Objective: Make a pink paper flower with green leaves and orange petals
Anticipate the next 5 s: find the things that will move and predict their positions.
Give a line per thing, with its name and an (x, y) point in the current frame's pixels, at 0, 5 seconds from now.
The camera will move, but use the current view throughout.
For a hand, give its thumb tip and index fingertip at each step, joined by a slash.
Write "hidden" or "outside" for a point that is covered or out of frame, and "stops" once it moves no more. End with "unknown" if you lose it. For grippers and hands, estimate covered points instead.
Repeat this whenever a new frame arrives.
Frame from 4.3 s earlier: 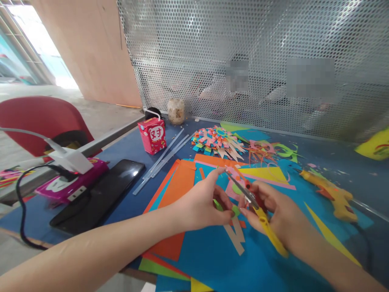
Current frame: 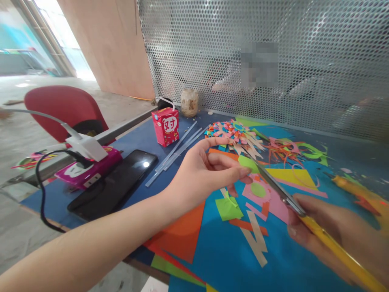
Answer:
scissors with red and yellow handles: (302, 215) (310, 222)
green paper leaf piece: (249, 165) (252, 179)
left hand: (251, 171)/(233, 145) (255, 182)/(245, 157)
right hand: (279, 225)/(276, 218) (301, 234)/(294, 222)

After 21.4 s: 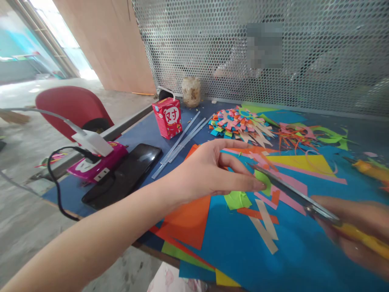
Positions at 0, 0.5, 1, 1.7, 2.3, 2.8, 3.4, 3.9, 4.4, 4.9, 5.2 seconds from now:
scissors with red and yellow handles: hidden (317, 169) (299, 176) (290, 177) stops
green paper leaf piece: (263, 182) (254, 170) (247, 167) (230, 160) (230, 160) (230, 159) (228, 157) hidden hidden hidden hidden
thin green paper trimmings: (241, 198) (241, 198) (241, 198) (234, 192) (229, 188) (237, 191) (248, 196) hidden hidden hidden hidden
left hand: (272, 187)/(255, 148) (263, 171)/(243, 150) (252, 169)/(239, 150) (227, 162)/(231, 146) (227, 161)/(230, 146) (224, 161)/(230, 145) (224, 159)/(229, 143) (219, 154)/(224, 140) (213, 149)/(217, 131) stops

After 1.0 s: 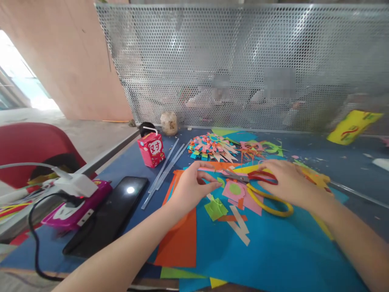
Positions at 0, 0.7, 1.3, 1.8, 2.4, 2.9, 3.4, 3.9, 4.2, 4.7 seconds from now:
scissors with red and yellow handles: (254, 182) (246, 184) stops
green paper leaf piece: (221, 182) (209, 178) (209, 178) (209, 178) (207, 176) hidden hidden hidden hidden hidden
thin green paper trimmings: (218, 207) (214, 204) (211, 201) (216, 202) (223, 203) hidden hidden hidden hidden hidden
left hand: (223, 183)/(214, 170) (207, 181)/(208, 168) (207, 180)/(207, 167) (204, 180)/(207, 167) (204, 179)/(206, 166) (200, 175)/(202, 163) (195, 171)/(196, 157) (196, 171)/(197, 158) (197, 172)/(198, 158) (200, 172)/(200, 158)
right hand: (257, 180)/(255, 174) (212, 214)/(205, 200) (222, 215)/(206, 208) (214, 232)/(206, 225) (225, 194)/(223, 194) (248, 135)/(250, 132) (203, 214)/(199, 189) (203, 217)/(195, 199) (202, 219)/(199, 195) (199, 220)/(191, 207)

